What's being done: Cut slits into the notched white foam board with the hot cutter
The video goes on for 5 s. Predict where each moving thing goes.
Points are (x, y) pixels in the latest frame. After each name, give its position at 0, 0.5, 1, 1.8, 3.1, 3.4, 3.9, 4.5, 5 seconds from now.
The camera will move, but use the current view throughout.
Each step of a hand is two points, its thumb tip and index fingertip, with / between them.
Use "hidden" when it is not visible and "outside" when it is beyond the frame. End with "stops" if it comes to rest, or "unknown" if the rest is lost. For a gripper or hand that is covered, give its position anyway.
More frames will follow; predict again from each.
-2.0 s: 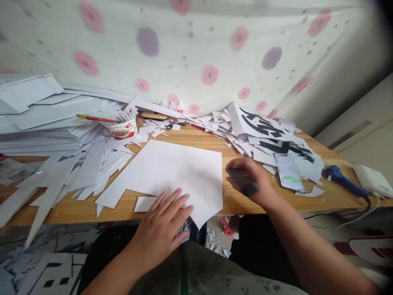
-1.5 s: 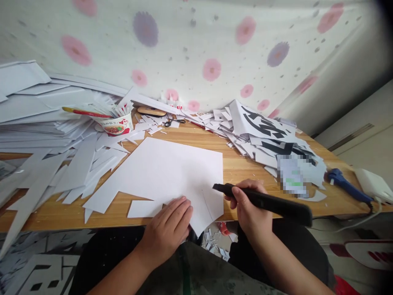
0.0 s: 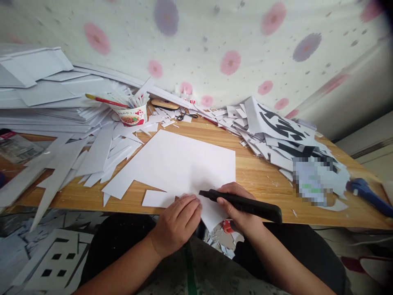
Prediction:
black pen-shaped hot cutter: (242, 205) (241, 213) (263, 229) (281, 223) (231, 174) (231, 173) (237, 173) (243, 168) (272, 189)
left hand: (197, 214)/(202, 206) (198, 210)/(202, 206) (199, 212)/(202, 208) (198, 210)/(207, 203) (199, 209)/(208, 204) (199, 209)/(208, 204) (197, 209)/(208, 203) (197, 208)/(208, 203) (198, 211)/(211, 201)
right hand: (218, 199)/(216, 196) (217, 207)/(214, 200) (231, 218)/(229, 213) (247, 205)/(247, 197) (218, 189)/(210, 182) (219, 189)/(209, 182) (225, 186)/(216, 179) (232, 182)/(223, 176) (246, 181)/(246, 177)

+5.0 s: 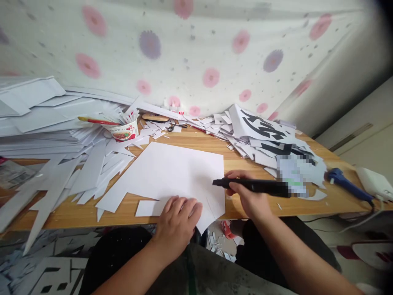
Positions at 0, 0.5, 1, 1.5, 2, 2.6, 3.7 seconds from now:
notched white foam board: (175, 176) (175, 176) (175, 176) (175, 176) (175, 176) (172, 182) (177, 188)
black pen-shaped hot cutter: (252, 186) (232, 214) (227, 227) (280, 258) (239, 222) (237, 230) (237, 244)
left hand: (190, 216)/(201, 205) (195, 210)/(203, 202) (197, 210)/(204, 203) (195, 213)/(203, 203) (196, 226)/(197, 228) (206, 228)/(203, 229) (209, 239)/(204, 226)
right hand: (230, 181)/(230, 178) (213, 202)/(214, 198) (212, 211)/(209, 205) (245, 240)/(245, 240) (228, 228)/(227, 230) (222, 224)/(222, 227) (217, 240)/(220, 246)

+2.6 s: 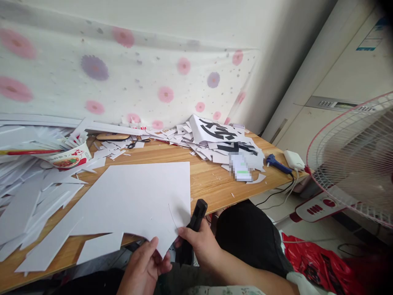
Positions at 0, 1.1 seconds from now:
notched white foam board: (130, 202) (138, 206)
black pen-shaped hot cutter: (193, 228) (194, 241)
left hand: (161, 235)/(163, 240) (166, 246)/(164, 236)
right hand: (176, 227)/(181, 230) (174, 244)/(181, 250)

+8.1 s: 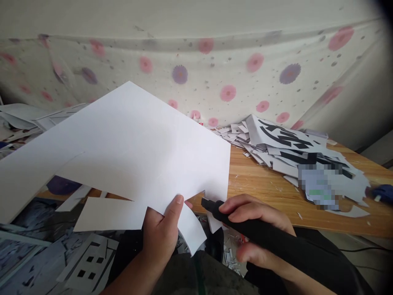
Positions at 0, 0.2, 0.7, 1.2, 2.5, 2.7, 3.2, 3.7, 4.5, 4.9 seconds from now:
notched white foam board: (134, 154) (135, 148) (143, 143) (151, 145) (162, 143) (164, 146) (167, 143) (161, 144) (177, 156) (160, 154)
black pen-shaped hot cutter: (282, 244) (280, 250) (277, 248) (280, 249) (283, 249) (284, 245) (291, 240) (281, 269) (297, 218) (298, 230)
left hand: (178, 195)/(181, 199) (180, 199)/(183, 207) (183, 200)/(185, 214) (187, 200)/(188, 215) (191, 204)/(191, 220) (192, 204)/(191, 218) (193, 207)/(193, 224) (187, 206)/(188, 219) (186, 195)/(179, 193) (182, 197)/(176, 185)
right hand: (237, 258)/(233, 220) (224, 239)/(228, 227) (225, 234)/(227, 231) (229, 235)/(231, 231) (232, 233)/(235, 231) (232, 228)/(236, 228) (239, 230)/(244, 229) (236, 248)/(239, 254) (290, 238)/(263, 224) (277, 247)/(251, 210)

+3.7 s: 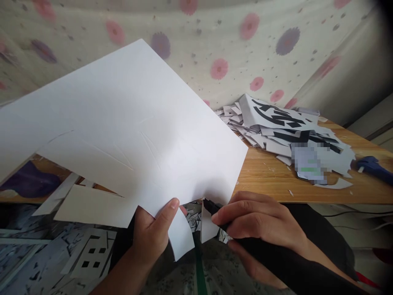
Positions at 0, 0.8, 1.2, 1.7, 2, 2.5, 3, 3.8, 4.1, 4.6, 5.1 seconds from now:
notched white foam board: (138, 131) (161, 145) (140, 144) (137, 138) (139, 137) (130, 138) (136, 139) (138, 142) (140, 145) (145, 142) (155, 144)
black pen-shaped hot cutter: (279, 261) (298, 205) (302, 221) (292, 228) (294, 222) (286, 224) (283, 225) (287, 220) (289, 218) (279, 202) (296, 232)
left hand: (176, 199)/(179, 211) (174, 188)/(168, 185) (171, 190)/(164, 177) (176, 195)/(170, 181) (180, 196)/(177, 188) (173, 192)/(167, 182) (176, 191)/(168, 178) (172, 192)/(162, 177) (172, 190)/(163, 177) (175, 191)/(171, 187) (174, 185)/(161, 173)
right hand: (230, 240)/(233, 248) (291, 229)/(258, 213) (278, 243)/(246, 199) (236, 223)/(231, 202) (238, 220)/(235, 197) (235, 231)/(234, 199) (233, 223)/(232, 199) unknown

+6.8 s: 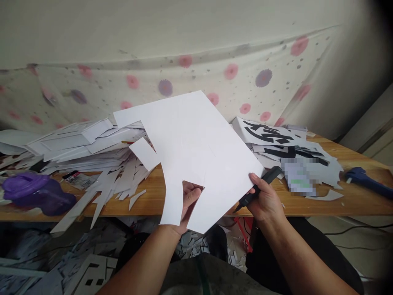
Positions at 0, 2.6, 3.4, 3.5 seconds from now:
black pen-shaped hot cutter: (258, 188) (270, 181) (288, 219) (276, 225)
left hand: (203, 186)/(206, 190) (169, 180)/(183, 183) (192, 196)/(194, 205) (192, 196)/(195, 204)
right hand: (249, 173)/(254, 180) (255, 173)/(263, 178) (258, 229)/(251, 202) (247, 229)/(241, 204)

